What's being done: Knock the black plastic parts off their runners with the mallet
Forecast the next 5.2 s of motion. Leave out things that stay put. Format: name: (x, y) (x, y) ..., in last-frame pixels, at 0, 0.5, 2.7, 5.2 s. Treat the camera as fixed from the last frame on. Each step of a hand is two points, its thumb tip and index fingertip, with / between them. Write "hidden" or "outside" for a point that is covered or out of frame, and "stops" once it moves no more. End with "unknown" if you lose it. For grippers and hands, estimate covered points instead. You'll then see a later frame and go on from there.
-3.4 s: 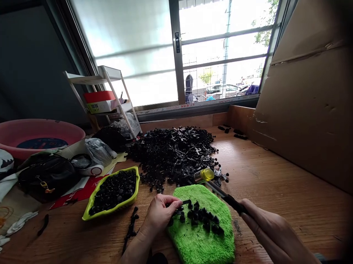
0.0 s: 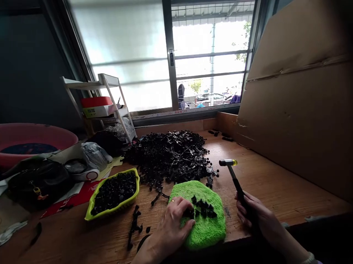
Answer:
black plastic runner: (134, 227) (134, 227) (156, 213) (176, 207)
left hand: (193, 221)/(195, 213) (189, 224)/(186, 209) (161, 218)/(156, 210) (178, 202)/(175, 199)

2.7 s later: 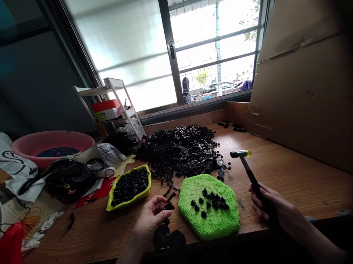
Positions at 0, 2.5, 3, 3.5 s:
black plastic runner: (168, 205) (187, 200) stops
left hand: (173, 210)/(168, 203) (189, 195)/(186, 193) stops

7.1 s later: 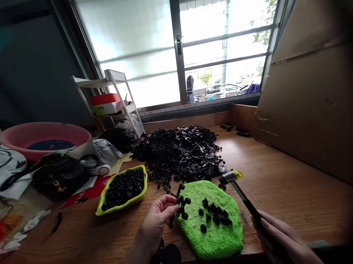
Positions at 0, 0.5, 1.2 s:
black plastic runner: (180, 204) (188, 194) (189, 194)
left hand: (181, 204)/(178, 201) (193, 194)/(188, 189) (196, 195)/(190, 189)
right hand: (261, 218)/(259, 234) (260, 218)/(254, 225) (260, 217)/(257, 227)

